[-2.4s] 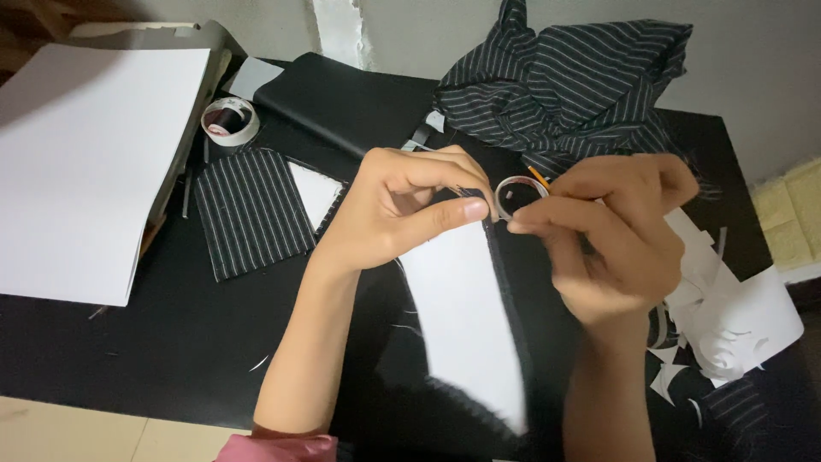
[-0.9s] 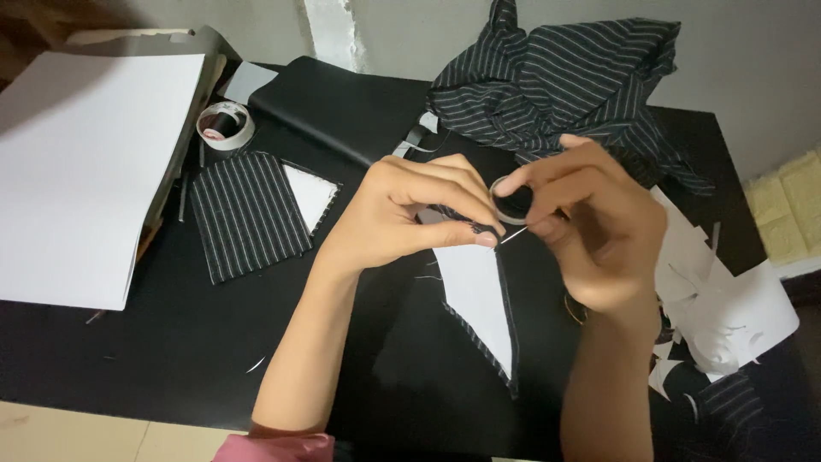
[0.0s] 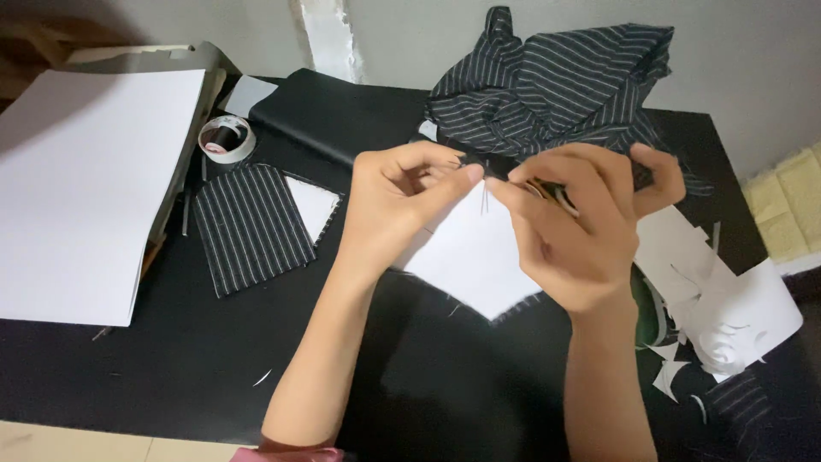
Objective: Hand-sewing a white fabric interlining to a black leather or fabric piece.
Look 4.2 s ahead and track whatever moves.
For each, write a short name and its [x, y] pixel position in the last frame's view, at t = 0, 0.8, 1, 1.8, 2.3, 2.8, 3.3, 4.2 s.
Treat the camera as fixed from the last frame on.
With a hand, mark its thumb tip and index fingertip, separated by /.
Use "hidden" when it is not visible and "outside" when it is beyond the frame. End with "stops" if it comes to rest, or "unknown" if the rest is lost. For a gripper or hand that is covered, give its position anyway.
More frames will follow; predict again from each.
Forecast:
pinstriped fabric piece with white interlining: [475, 244] [468, 191] [478, 221] [479, 231] [490, 230] [504, 221] [468, 248] [469, 240]
sewing needle with black thread: [486, 180] [505, 178] [511, 177] [503, 186] [513, 188] [518, 171] [491, 180] hidden
left hand: [476, 171]/[465, 179] [431, 134]/[425, 126] [472, 167]/[469, 148] [486, 186]/[478, 159] [493, 191]/[506, 178] [505, 199]/[519, 185] [463, 176]/[479, 180] [451, 170]/[452, 179]
right hand: [548, 171]/[491, 193] [481, 239]/[473, 237] [513, 195]/[524, 179] [516, 195]/[520, 189] [525, 198]/[527, 189] [534, 183]/[562, 172] [521, 172]/[503, 179] [692, 135]/[683, 146]

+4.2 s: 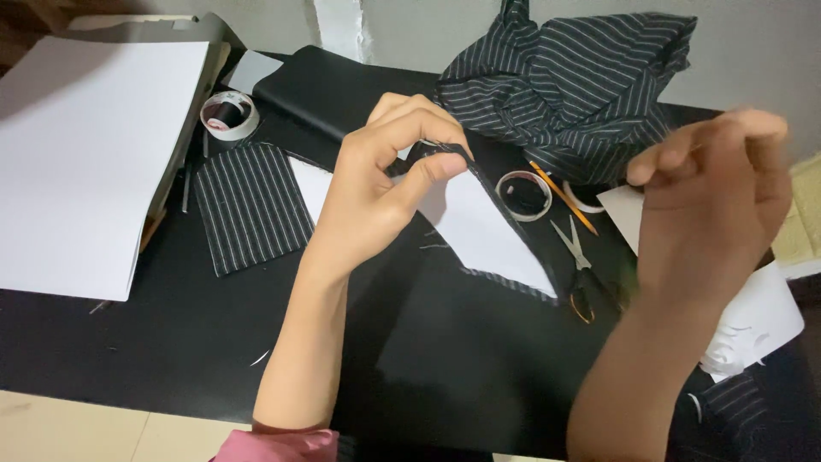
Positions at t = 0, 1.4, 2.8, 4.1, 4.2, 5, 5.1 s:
pinstriped fabric piece with white interlining: [481, 231] [464, 281] [461, 317] [476, 212] [473, 215] [472, 177] [481, 184]
sewing needle with black thread: hidden [492, 217] [506, 226] [486, 159] [488, 160] [509, 165] [511, 166]
left hand: [466, 156]/[465, 166] [489, 202]/[487, 217] [496, 231]/[498, 222] [478, 154]/[468, 167] [479, 155]/[467, 170] [439, 113]/[432, 130] [462, 124]/[454, 137]
right hand: [722, 131]/[711, 142] [515, 208]/[505, 216] [506, 214]/[513, 223] [528, 146]/[527, 160] [516, 154]/[512, 168] [503, 238]/[504, 230] [520, 213]/[515, 206]

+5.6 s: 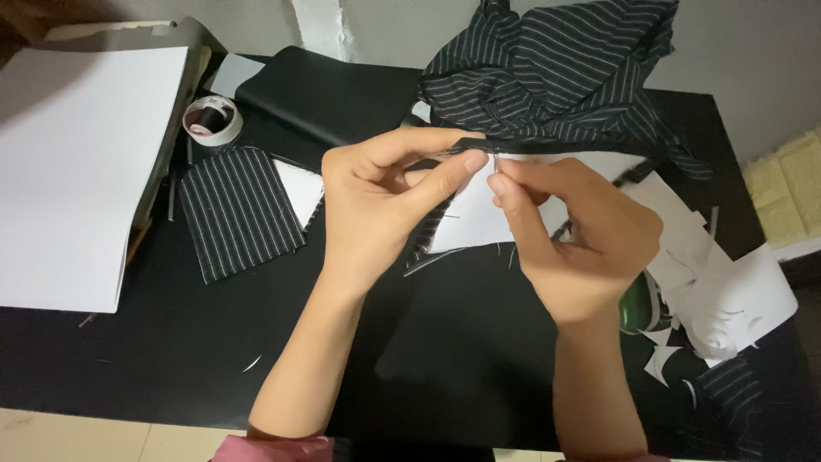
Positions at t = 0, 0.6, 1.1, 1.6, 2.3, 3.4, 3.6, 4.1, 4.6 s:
pinstriped fabric piece with white interlining: [477, 208] [478, 212] [488, 209] [464, 183] [474, 194] [476, 199] [470, 189] [484, 216] [473, 213]
sewing needle with black thread: [496, 162] [495, 168] [503, 169] [471, 144] [481, 152] [467, 133] [468, 136] [512, 152] hidden
left hand: [474, 162]/[467, 137] [476, 169]/[468, 148] [483, 185]/[491, 173] [459, 142]/[452, 137] [458, 144]/[461, 158] [451, 150]/[457, 150] [451, 145]/[458, 154] [483, 178]/[488, 178] [481, 167]/[481, 175]
right hand: [504, 169]/[509, 168] [503, 167]/[507, 175] [513, 173]/[509, 180] [486, 167]/[478, 172] [497, 167]/[496, 189] [499, 154]/[500, 151] [528, 133]/[516, 129] [504, 160]/[501, 170] [568, 138]/[569, 127]

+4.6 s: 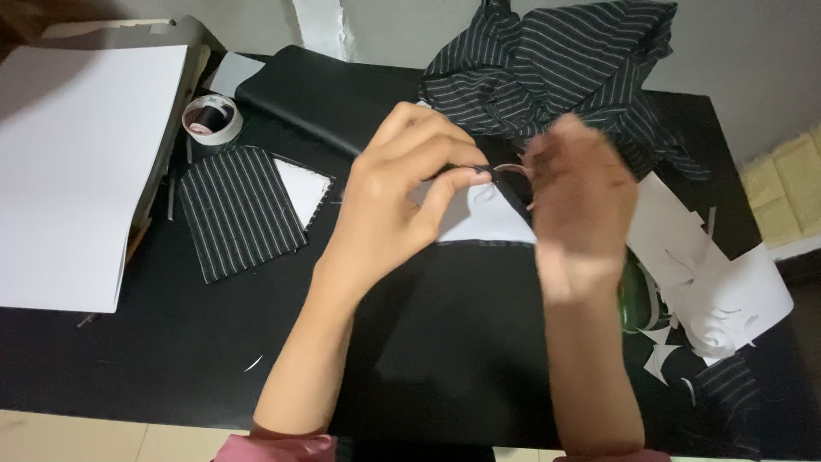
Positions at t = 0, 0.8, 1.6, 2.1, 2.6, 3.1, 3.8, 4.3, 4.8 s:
pinstriped fabric piece with white interlining: [477, 212] [462, 268] [445, 277] [423, 303] [438, 310] [493, 290] [466, 224] [440, 168] [470, 209]
sewing needle with black thread: hidden hidden [478, 195] [469, 210] [471, 192] [475, 178] [481, 158] [496, 223] hidden
left hand: [485, 167]/[485, 174] [449, 168]/[454, 175] [460, 186]/[465, 194] [459, 197]/[458, 209] [461, 183]/[463, 192] [474, 202]/[469, 207] [472, 159]/[473, 173] [415, 108]/[412, 123] [457, 144]/[461, 120]
right hand: [570, 138]/[570, 128] [521, 165]/[523, 157] [505, 172]/[500, 190] [486, 194]/[487, 204] [481, 180]/[484, 184] [500, 173]/[501, 200] [512, 143]/[485, 177] [501, 221]/[503, 225] [516, 162]/[515, 144]

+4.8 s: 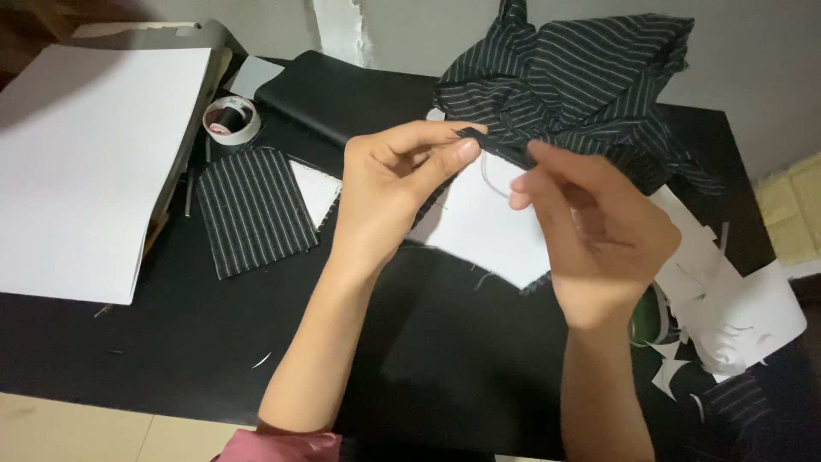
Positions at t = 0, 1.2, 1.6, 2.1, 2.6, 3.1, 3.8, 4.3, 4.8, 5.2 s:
pinstriped fabric piece with white interlining: [485, 216] [485, 232] [498, 235] [472, 222] [480, 228] [468, 237] [456, 293] [458, 294] [457, 300] [521, 291]
sewing needle with black thread: hidden [511, 169] [524, 154] [493, 161] [506, 179] [506, 186] [506, 199] [496, 203] [496, 203] [509, 203]
left hand: [475, 151]/[479, 128] [500, 170]/[508, 165] [518, 178]/[526, 170] [482, 167]/[483, 172] [491, 181]/[494, 185] [460, 150]/[460, 151] [482, 183]/[491, 191] [484, 186]/[494, 198] [488, 188]/[494, 193] [502, 193]/[504, 199]
right hand: [532, 170]/[532, 153] [527, 178]/[525, 171] [546, 163]/[561, 147] [532, 155]/[516, 154] [527, 171]/[521, 176] [683, 130]/[656, 133] [518, 185]/[530, 194] [518, 181]/[511, 201] [502, 200]/[516, 199] [514, 198]/[524, 195]

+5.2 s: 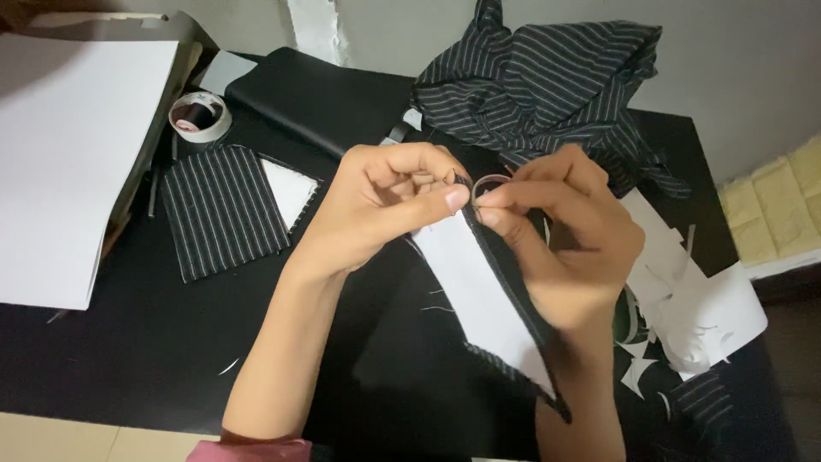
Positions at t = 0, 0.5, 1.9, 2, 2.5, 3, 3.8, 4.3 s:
pinstriped fabric piece with white interlining: [485, 295] [499, 328] [448, 227] [442, 240] [428, 182] [450, 235] stops
sewing needle with black thread: [475, 205] hidden hidden hidden hidden [496, 153] [478, 174] [480, 173]
left hand: [466, 195]/[469, 201] [475, 204]/[470, 213] [450, 156]/[452, 159] [457, 165]/[460, 168] [406, 114]/[407, 120] [453, 161]/[456, 147] [462, 172]/[462, 153] [466, 171]/[464, 154]
right hand: [480, 201]/[490, 198] [487, 211]/[492, 207] [473, 174]/[481, 169] [470, 157]/[466, 174] [528, 197]/[500, 212] [501, 170]/[508, 135] [494, 179]/[493, 171] [494, 182]/[493, 171]

